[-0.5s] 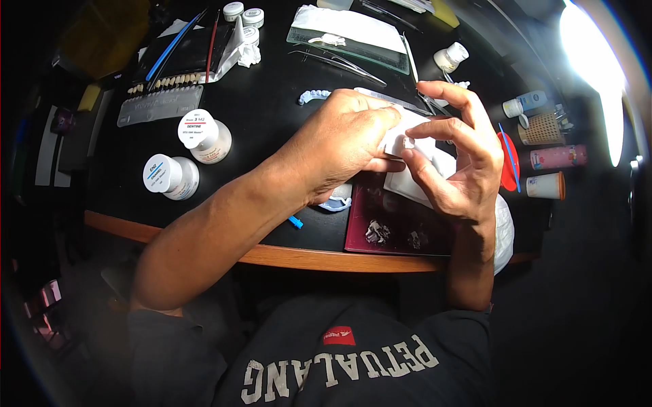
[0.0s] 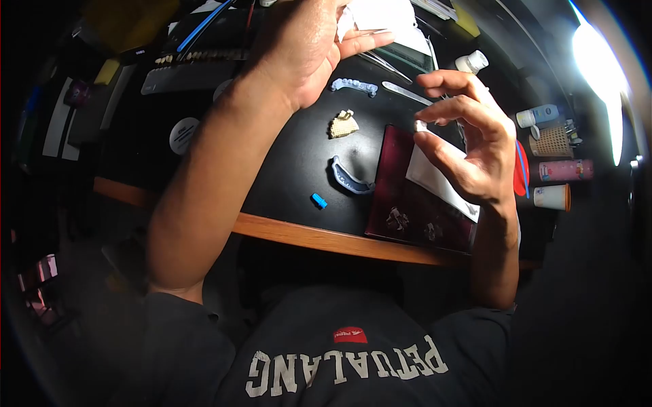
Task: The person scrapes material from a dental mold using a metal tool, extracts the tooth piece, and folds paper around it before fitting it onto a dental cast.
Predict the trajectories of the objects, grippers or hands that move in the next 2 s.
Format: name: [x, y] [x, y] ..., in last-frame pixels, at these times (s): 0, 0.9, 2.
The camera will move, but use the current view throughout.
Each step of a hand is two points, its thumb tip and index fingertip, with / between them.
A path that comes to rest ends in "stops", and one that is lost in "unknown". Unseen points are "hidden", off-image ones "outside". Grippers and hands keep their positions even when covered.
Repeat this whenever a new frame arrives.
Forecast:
small white tooth piece: [420, 126] [349, 110] [345, 111]
folded white tissue paper: [347, 21] [354, 1] [356, 2]
right hand: [422, 136]/[421, 117] [353, 119]/[351, 108] [357, 124]/[348, 92]

